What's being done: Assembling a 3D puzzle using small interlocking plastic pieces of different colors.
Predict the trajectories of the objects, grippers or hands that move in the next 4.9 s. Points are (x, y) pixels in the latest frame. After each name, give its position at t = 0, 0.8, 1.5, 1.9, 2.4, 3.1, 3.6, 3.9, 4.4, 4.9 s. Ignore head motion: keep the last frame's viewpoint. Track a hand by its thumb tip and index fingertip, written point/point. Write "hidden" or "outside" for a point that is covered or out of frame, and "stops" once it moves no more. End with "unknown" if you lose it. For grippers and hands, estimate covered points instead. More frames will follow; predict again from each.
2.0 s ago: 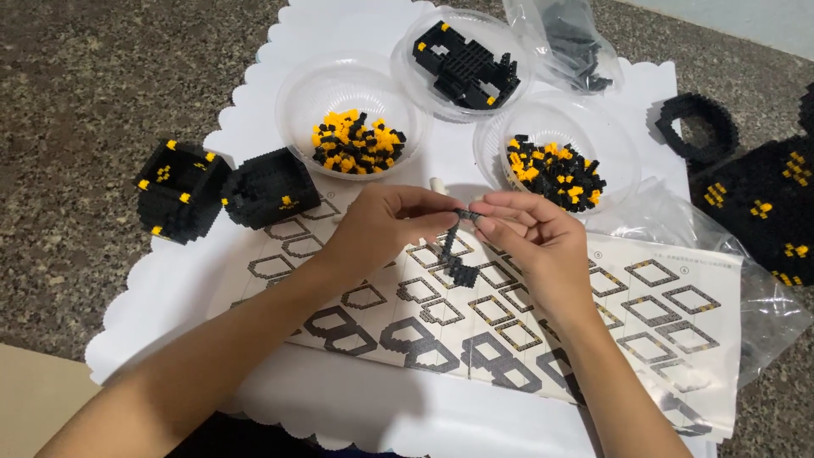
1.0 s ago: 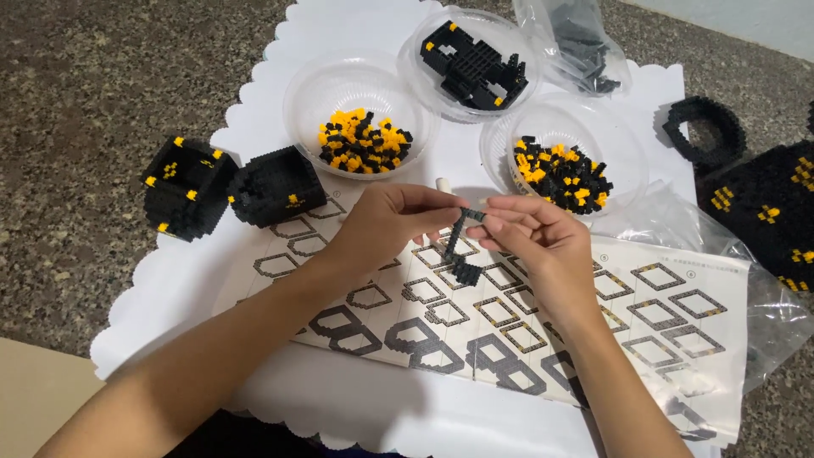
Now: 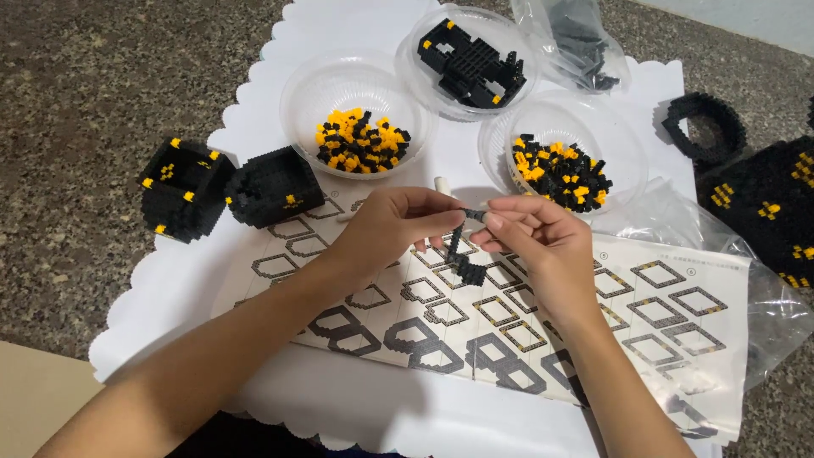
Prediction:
black L-shaped brick assembly: (454, 246) (456, 241) (449, 246) (442, 248) (449, 254) (438, 238) (436, 238) (441, 248) (443, 257) (444, 257)
small black brick: hidden hidden hidden hidden hidden hidden (498, 211) (490, 223) (483, 227) (483, 229)
right hand: (491, 221)/(491, 206) (493, 217)/(492, 203) (490, 218)/(488, 206) (488, 222)/(483, 207) (569, 154)/(567, 142) (598, 167)/(591, 143) (510, 219)/(513, 194) (499, 235)/(505, 204) (489, 241)/(503, 215) (488, 241)/(503, 218)

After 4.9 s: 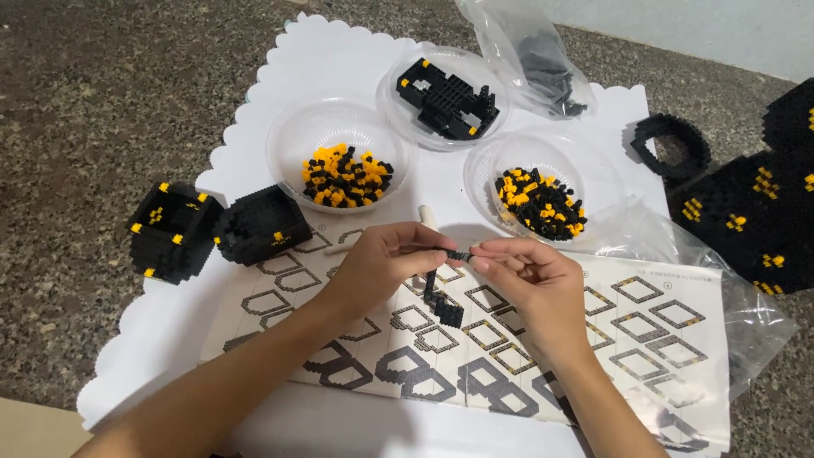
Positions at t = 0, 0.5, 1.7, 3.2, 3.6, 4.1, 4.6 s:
black L-shaped brick assembly: (430, 286) (430, 286) (430, 286) (435, 300) (436, 301) (432, 299) (426, 296)

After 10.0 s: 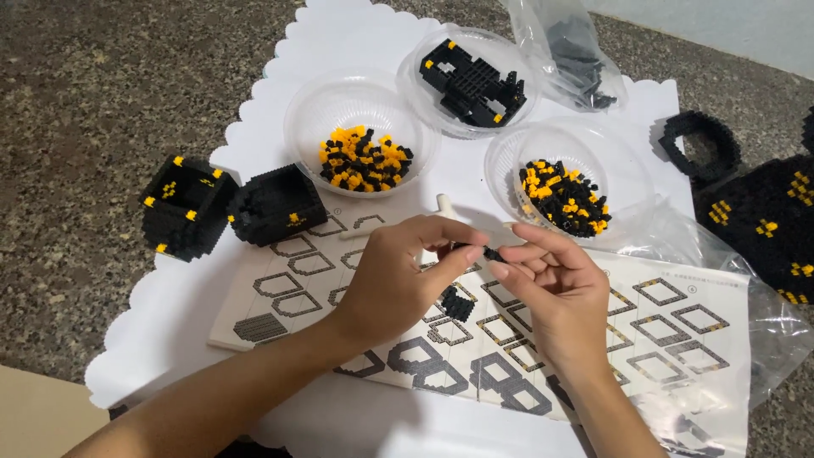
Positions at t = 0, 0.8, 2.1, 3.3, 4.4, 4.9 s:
left hand: (475, 250)/(481, 243) (484, 260)/(487, 233) (484, 257)/(490, 229) (483, 265)/(490, 240) (474, 244)/(497, 203) (482, 255)/(493, 239)
right hand: (497, 272)/(520, 228) (498, 276)/(520, 232) (496, 277)/(519, 234) (493, 281)/(517, 236) (506, 266)/(504, 249) (512, 277)/(512, 250)

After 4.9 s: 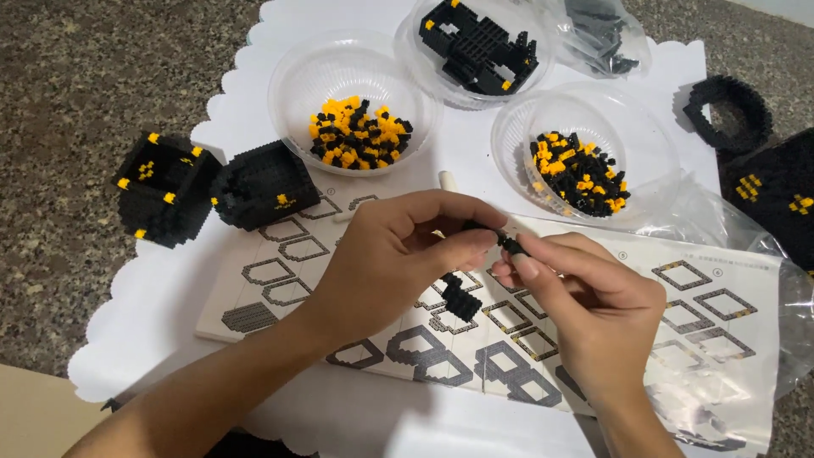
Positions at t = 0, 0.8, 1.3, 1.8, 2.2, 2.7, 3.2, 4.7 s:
black L-shaped brick assembly: (453, 282) (444, 286) (445, 288) (433, 281) (456, 264) (452, 264) (449, 262) (454, 256)
small white toy hammer: (449, 182) (449, 182) (449, 182) (449, 182) (449, 182) (514, 203) (516, 209) (503, 213)
left hand: (488, 241)/(500, 223) (490, 239)/(499, 224) (488, 235)/(497, 224) (474, 235)/(481, 226) (383, 238)/(390, 222) (456, 214)/(477, 199) (455, 208)/(472, 220) (448, 212)/(464, 212)
right hand: (521, 265)/(522, 235) (515, 264)/(511, 237) (514, 262)/(510, 236) (496, 258)/(491, 234) (505, 249)/(500, 239) (495, 250)/(498, 222) (494, 252)/(498, 226) (507, 244)/(504, 215)

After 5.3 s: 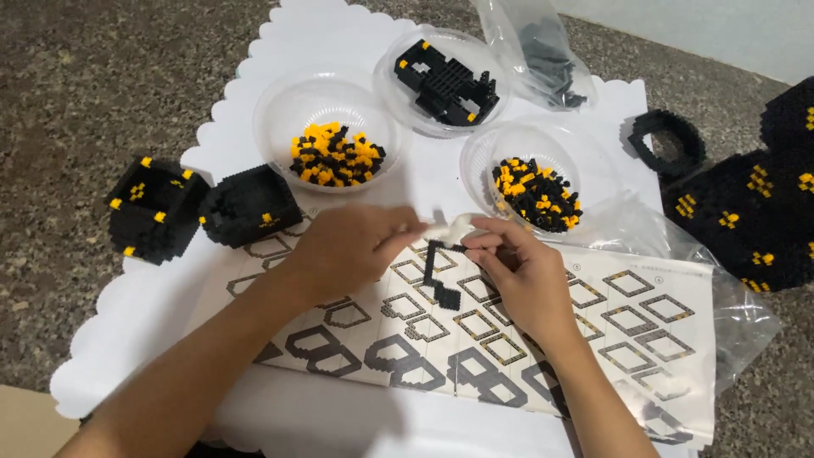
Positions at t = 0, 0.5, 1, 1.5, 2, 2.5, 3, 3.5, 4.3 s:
small white toy hammer: (449, 233) (465, 221) (432, 242) (437, 270) (438, 281) (433, 264) (434, 201) stops
left hand: (413, 232)/(415, 241) (419, 225)/(436, 229) (400, 238)/(400, 245) (402, 253)/(403, 260) (407, 267)/(408, 274) (405, 252)/(404, 261) (422, 228)/(431, 228) (429, 241)/(433, 237) (433, 235)/(434, 229)
right hand: (473, 258)/(468, 228) (477, 256)/(470, 229) (474, 256)/(467, 229) (476, 257)/(468, 227) (475, 257)/(468, 226) (469, 255)/(468, 224) (480, 251)/(490, 218) stops

